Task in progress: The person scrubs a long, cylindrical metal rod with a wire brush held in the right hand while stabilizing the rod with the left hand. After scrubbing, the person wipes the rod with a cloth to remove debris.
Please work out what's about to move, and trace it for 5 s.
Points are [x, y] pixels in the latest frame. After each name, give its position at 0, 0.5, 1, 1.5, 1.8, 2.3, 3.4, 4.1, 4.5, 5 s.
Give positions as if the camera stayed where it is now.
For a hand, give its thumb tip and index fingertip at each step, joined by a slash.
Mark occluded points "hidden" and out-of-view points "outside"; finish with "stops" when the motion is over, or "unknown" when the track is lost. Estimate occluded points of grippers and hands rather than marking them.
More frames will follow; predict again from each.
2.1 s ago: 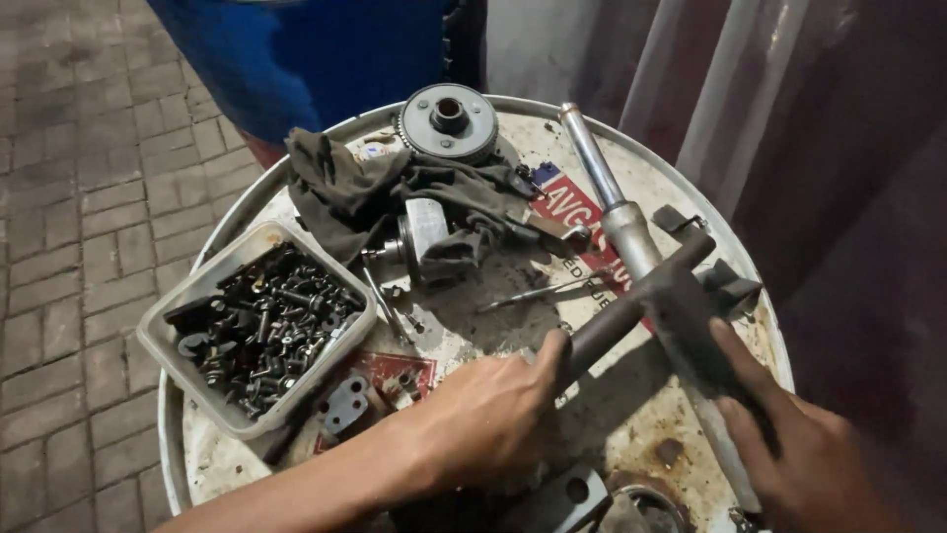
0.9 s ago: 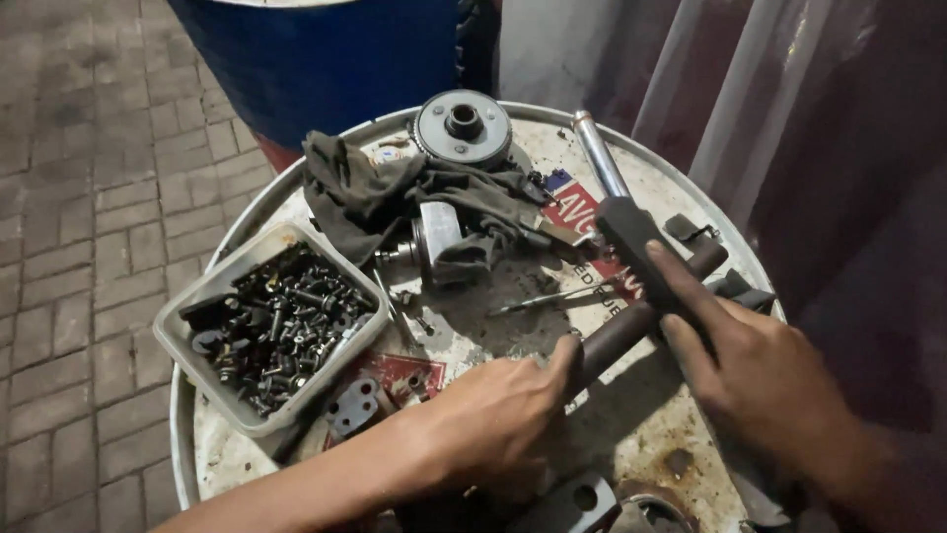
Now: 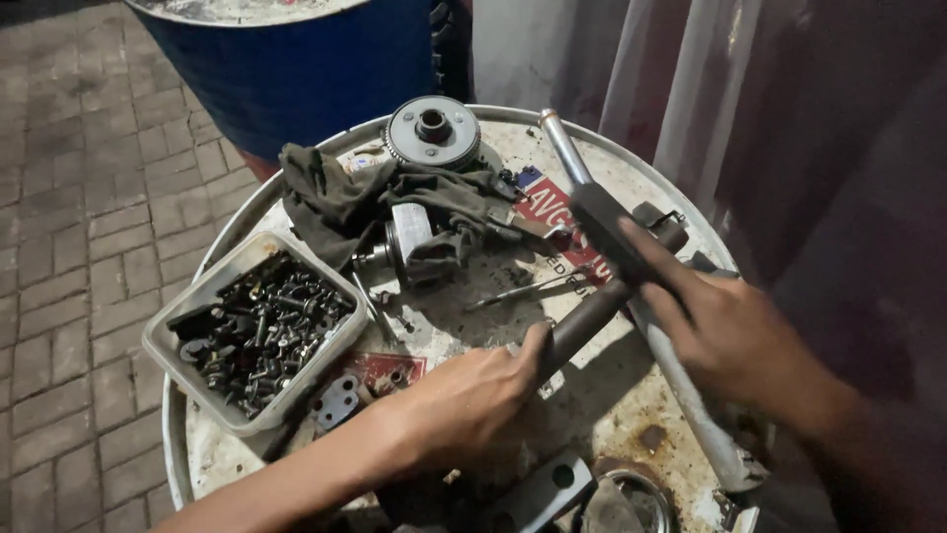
dark metal rod with clamp base: [562, 342] [564, 342] [546, 337] [572, 344] [580, 344] [588, 335] [583, 340] [587, 334] stops
black wire brush: [624, 246] [647, 254] [676, 279] [753, 269] [716, 283] [629, 254] [658, 278] [658, 266] [672, 294] [651, 264]
left hand: [513, 389]/[539, 344] [527, 424]/[539, 360] [513, 407]/[530, 338] [523, 437]/[545, 347] [585, 393]/[555, 360] [563, 395]/[560, 357] [561, 387]/[567, 354] [568, 395]/[566, 350] [558, 387]/[561, 353] [559, 383]/[565, 353]
right hand: [644, 296]/[623, 218] [667, 303]/[654, 227] [708, 328]/[690, 258] [756, 320]/[782, 253] [729, 339]/[741, 267] [655, 305]/[641, 228] [687, 328]/[675, 247] [679, 323]/[673, 241] [693, 353]/[689, 269] [674, 321]/[669, 242]

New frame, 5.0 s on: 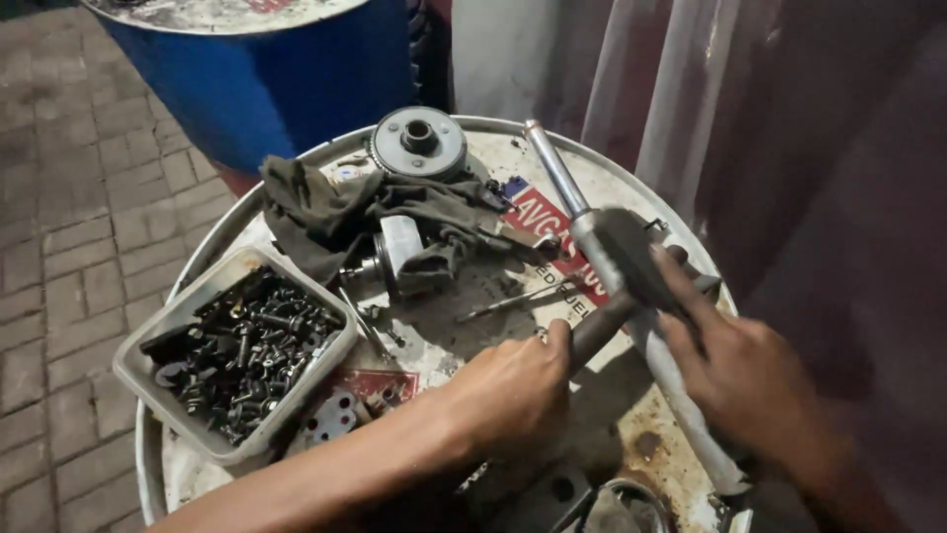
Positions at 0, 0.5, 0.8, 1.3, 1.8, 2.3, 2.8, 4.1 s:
black wire brush: [642, 269] [636, 255] [694, 332] [674, 318] [671, 292] [685, 317] [689, 338] [682, 343]
right hand: [665, 326]/[660, 248] [658, 310]/[651, 231] [714, 395]/[717, 316] [696, 378]/[689, 299] [690, 353]/[689, 275] [707, 382]/[705, 303] [717, 407]/[715, 328] [712, 408]/[706, 323]

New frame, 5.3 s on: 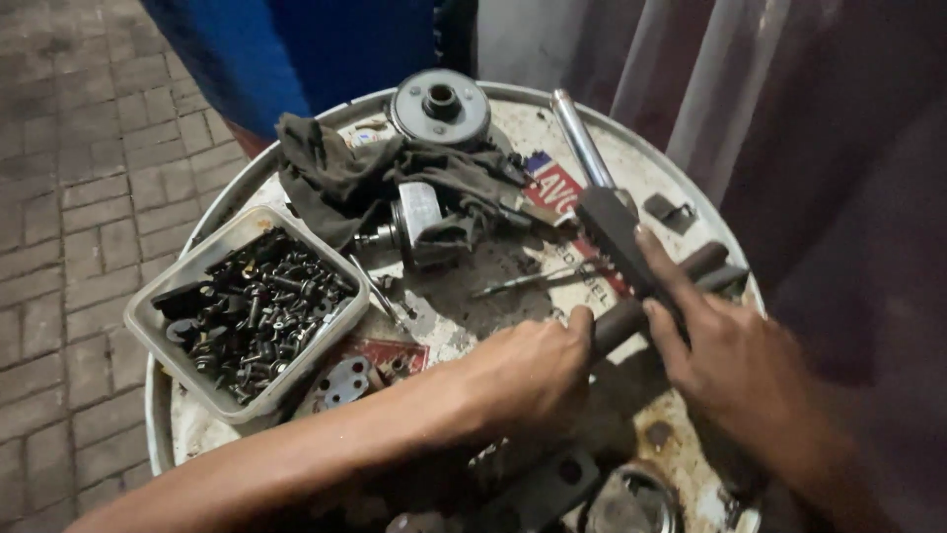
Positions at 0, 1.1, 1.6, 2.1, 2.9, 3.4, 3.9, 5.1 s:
dark metal rod with clamp base: [604, 335] [596, 335] [564, 355] [564, 355] [564, 355] [556, 358] [544, 364] [540, 357]
black wire brush: [627, 252] [784, 304] [833, 310] [858, 347] [692, 300] [690, 319] [680, 296] [654, 324]
left hand: [581, 384]/[575, 347] [559, 397]/[585, 315] [502, 347]/[507, 328] [490, 391]/[407, 404] [463, 396]/[391, 403] [415, 521]/[386, 439] [413, 518]/[388, 435] [415, 523]/[410, 465]
right hand: [647, 317]/[641, 233] [792, 378]/[820, 297] [826, 383]/[787, 382] [889, 412]/[791, 427] [705, 247]/[703, 266] [707, 260]/[702, 260] [697, 234]/[691, 248] [663, 268]/[660, 259]

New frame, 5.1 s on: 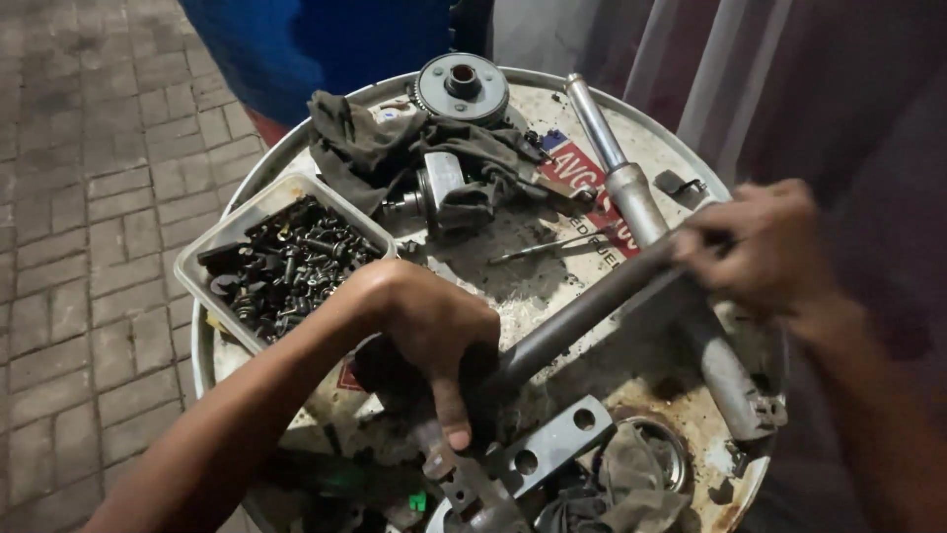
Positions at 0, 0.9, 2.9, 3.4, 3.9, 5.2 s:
dark metal rod with clamp base: [562, 329] [570, 326] [592, 300] [585, 307] [582, 306] [583, 297]
black wire brush: [673, 296] [745, 243] [705, 238] [710, 242] [682, 203] [714, 179]
left hand: [455, 452]/[445, 412] [491, 441]/[451, 405] [555, 377]/[584, 275] [545, 372]/[576, 278] [536, 378]/[570, 273] [540, 364]/[570, 276]
right hand: [682, 241]/[678, 235] [773, 205]/[722, 238] [736, 173]/[746, 199] [749, 172]/[743, 214] [700, 249]/[692, 173] [726, 238]/[723, 202]

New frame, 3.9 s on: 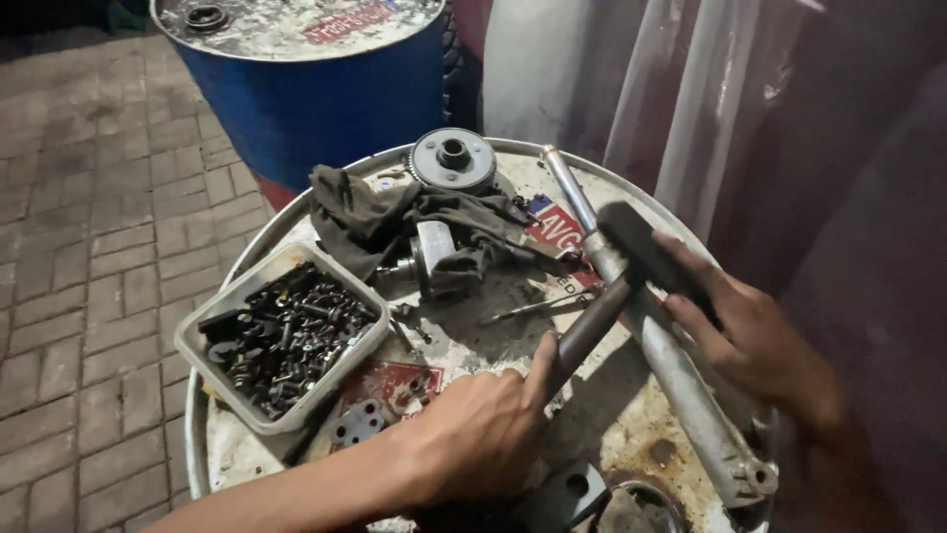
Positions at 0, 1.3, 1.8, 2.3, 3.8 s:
black wire brush: [651, 259] [681, 235] [655, 271] [681, 237] [707, 235]
left hand: [519, 431]/[549, 327] [522, 417]/[549, 329] [522, 427]/[550, 330] [529, 431]/[553, 332] [544, 447]/[509, 373]
right hand: [670, 302]/[658, 231] [696, 290]/[691, 255] [678, 311]/[668, 245] [693, 280]/[692, 215] [708, 270]/[721, 231]

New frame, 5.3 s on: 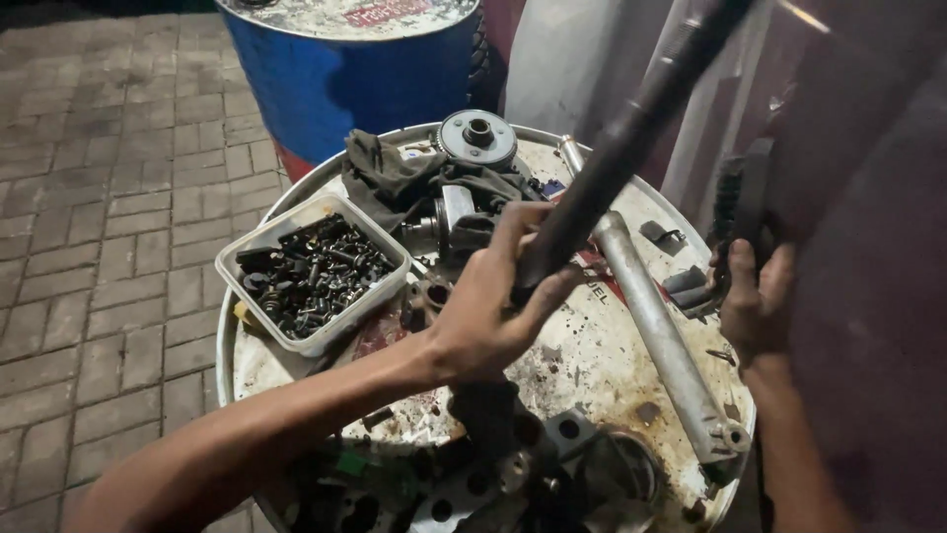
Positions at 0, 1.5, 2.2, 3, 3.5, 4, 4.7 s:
dark metal rod with clamp base: [580, 207] [412, 159] [416, 170] [453, 215] [390, 172] [384, 191] [398, 257]
black wire brush: [747, 207] [720, 230] [710, 236] [575, 286] [461, 214] [472, 267] [494, 355]
left hand: [572, 281]/[565, 233] [449, 206]/[462, 191] [403, 113]/[451, 169] [415, 17]/[468, 120] [329, 12]/[386, 53] [326, 47]/[372, 83] [336, 140]/[353, 162]
right hand: [741, 241]/[747, 252] [727, 249]/[737, 227] [716, 261]/[725, 221] [598, 284]/[610, 231] [474, 154]/[488, 180] [477, 213]/[513, 233] [455, 311]/[513, 314]

